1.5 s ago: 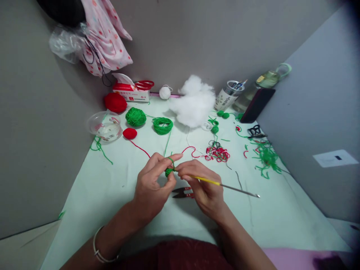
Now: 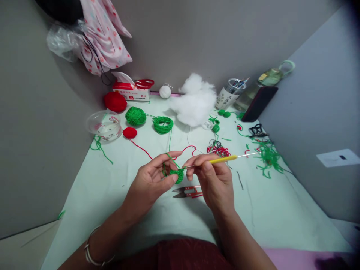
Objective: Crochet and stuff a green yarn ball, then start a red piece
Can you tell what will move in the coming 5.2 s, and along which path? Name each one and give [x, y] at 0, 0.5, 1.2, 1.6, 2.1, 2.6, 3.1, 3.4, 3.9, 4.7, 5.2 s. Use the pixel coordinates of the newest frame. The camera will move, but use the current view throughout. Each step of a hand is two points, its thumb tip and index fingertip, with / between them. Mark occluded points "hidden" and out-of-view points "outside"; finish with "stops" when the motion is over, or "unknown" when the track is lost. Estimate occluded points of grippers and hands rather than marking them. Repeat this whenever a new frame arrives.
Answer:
yellow-handled crochet hook: [223, 160] [230, 170] [216, 206] [211, 219] [218, 196] [205, 221] [235, 171] [225, 172] [223, 166] [227, 163] [228, 198]
small green crocheted ball: [177, 175] [177, 176] [173, 170] [174, 171] [175, 172] [183, 173] [175, 178] [184, 180] [183, 180] [178, 179] [177, 174]
left hand: [179, 174]/[181, 154] [180, 175]/[182, 155] [174, 171]/[179, 157] [176, 171]/[180, 154] [182, 173]/[179, 150] [187, 173]/[185, 150] [178, 176]/[184, 160] [188, 174]/[187, 153] [184, 171]/[186, 153] [180, 177]/[183, 154] [178, 174]/[180, 151]
right hand: [204, 161]/[195, 166] [201, 169]/[192, 175] [188, 181]/[177, 183] [186, 182]/[174, 180] [189, 179]/[178, 178] [190, 182]/[179, 177] [210, 170]/[202, 171] [193, 168]/[185, 168] [200, 166]/[192, 168] [204, 167]/[193, 171] [195, 182]/[183, 184]

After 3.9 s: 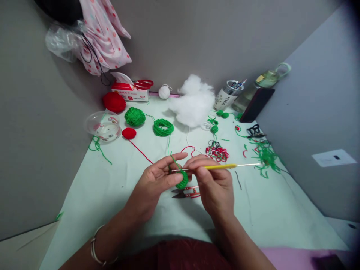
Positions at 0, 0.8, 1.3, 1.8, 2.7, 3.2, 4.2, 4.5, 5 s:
yellow-handled crochet hook: [222, 167] [226, 163] [227, 198] [220, 196] [224, 168] [228, 177] [245, 152] [290, 123] [166, 153]
small green crocheted ball: [182, 180] [177, 179] [176, 174] [174, 171] [181, 180] [176, 175] [191, 194] [166, 172] [195, 146]
left hand: [183, 172]/[185, 154] [179, 177]/[182, 154] [177, 174]/[180, 152] [173, 171]/[179, 153] [181, 177]/[184, 157] [181, 168]/[185, 160] [202, 198]/[195, 189] [176, 161]/[170, 163] [203, 137]/[197, 142]
right hand: [199, 167]/[191, 168] [203, 167]/[193, 172] [194, 182]/[183, 185] [190, 178]/[180, 181] [198, 167]/[190, 170] [197, 169]/[190, 167] [222, 143]/[214, 141] [264, 128]/[251, 124] [211, 132]/[202, 125]

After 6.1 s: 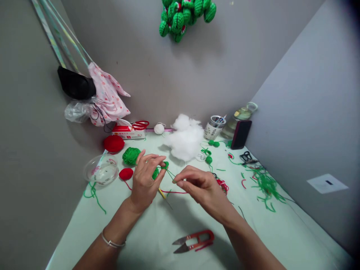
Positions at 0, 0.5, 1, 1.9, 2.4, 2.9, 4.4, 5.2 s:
small green crocheted ball: [164, 166] [172, 169] [193, 159] [215, 170] [224, 166] [180, 187] [159, 192] [159, 192]
hollow coil of green yarn: [155, 173] [155, 173] [155, 173] [152, 181] [144, 183] [135, 184] stops
left hand: [163, 167]/[168, 159] [167, 172]/[175, 166] [179, 178]/[180, 161] [160, 180]/[163, 186] [157, 182]/[165, 171] [175, 193]/[184, 179] [173, 136]/[169, 132] [176, 115]/[175, 116]
right hand: [176, 184]/[172, 188] [183, 166]/[176, 162] [191, 157]/[189, 152] [214, 173]/[200, 161] [222, 171]/[207, 156] [177, 191]/[168, 167] [181, 144]/[178, 136] [170, 149]/[170, 143]

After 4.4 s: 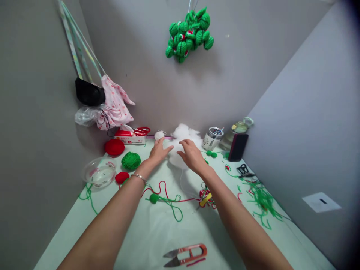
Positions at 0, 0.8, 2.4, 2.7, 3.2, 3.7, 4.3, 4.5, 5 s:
small green crocheted ball: [154, 199] [154, 199] [154, 199] [154, 199] [154, 199] [163, 188] [166, 189] [165, 188] [172, 175]
tuft of white stuffing: hidden [172, 133] [151, 153] [145, 164] [122, 202] [149, 190] [155, 190] [152, 190] [163, 190]
left hand: [172, 144]/[169, 140] [176, 124]/[176, 125] [149, 140]/[156, 139] [159, 168]/[164, 162] [124, 159]/[125, 194] [159, 196]/[162, 180] [163, 188]/[167, 192] [165, 190]/[165, 192] [166, 175]/[172, 185]
right hand: [179, 152]/[177, 144] [168, 156]/[169, 150] unknown

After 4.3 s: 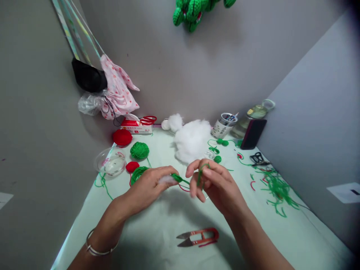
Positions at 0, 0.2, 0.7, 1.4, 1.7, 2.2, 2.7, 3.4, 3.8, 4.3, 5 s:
small green crocheted ball: [177, 178] [176, 178] [183, 164] [185, 167] [184, 168] [179, 167] [173, 170] [187, 168] [183, 170] [183, 168] [185, 170]
tuft of white stuffing: [167, 181] [165, 180] [176, 181] [184, 192] [178, 188] [175, 189] [175, 198] [187, 204] [178, 202] [183, 200] [188, 199]
left hand: [175, 178]/[180, 183] [178, 181]/[178, 183] [178, 165]/[186, 176] [184, 177]/[185, 180] [181, 177]/[183, 169] [175, 176]/[173, 171] [172, 177]/[165, 175] [183, 177]/[180, 175] [186, 178]/[176, 173] [180, 173]/[179, 174] [188, 180]/[182, 174]
right hand: [198, 168]/[197, 180] [180, 178]/[184, 186] [183, 170]/[173, 181] [189, 172]/[195, 187] [189, 182]/[186, 188] [186, 178]/[189, 189] [190, 176]/[190, 178] [191, 178]/[193, 188] [189, 183]/[191, 194] [189, 180]/[195, 188] [191, 182]/[196, 191]

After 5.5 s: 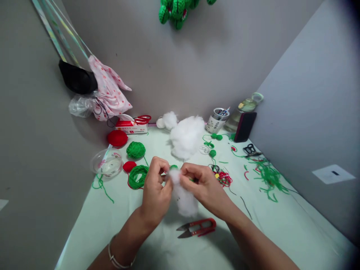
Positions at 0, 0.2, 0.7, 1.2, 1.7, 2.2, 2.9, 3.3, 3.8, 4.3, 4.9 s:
small green crocheted ball: [174, 168] [181, 166] [176, 168] [172, 169] [176, 166] [177, 167] [177, 167] [178, 165] [175, 170] [178, 165] [167, 162]
tuft of white stuffing: [183, 195] [189, 195] [180, 201] [173, 197] [182, 194] [181, 198] [181, 199] [184, 193] [180, 195] [182, 195] [170, 193]
left hand: [176, 173]/[168, 174] [177, 172]/[176, 172] [179, 170]/[170, 170] [173, 168]/[166, 169] [175, 170]/[171, 169] [180, 171]/[172, 170] [179, 171]/[172, 170] [176, 168]/[172, 169] [179, 171]/[170, 172] [178, 167]/[171, 168] [170, 166]/[160, 165]
right hand: [178, 178]/[187, 187] [184, 178]/[193, 185] [178, 180]/[184, 190] [186, 181]/[195, 189] [179, 172]/[187, 184] [179, 175]/[190, 186] [181, 177]/[189, 186] [178, 173]/[189, 182] [178, 176]/[188, 188] [179, 171]/[190, 181] [182, 188]/[177, 186]

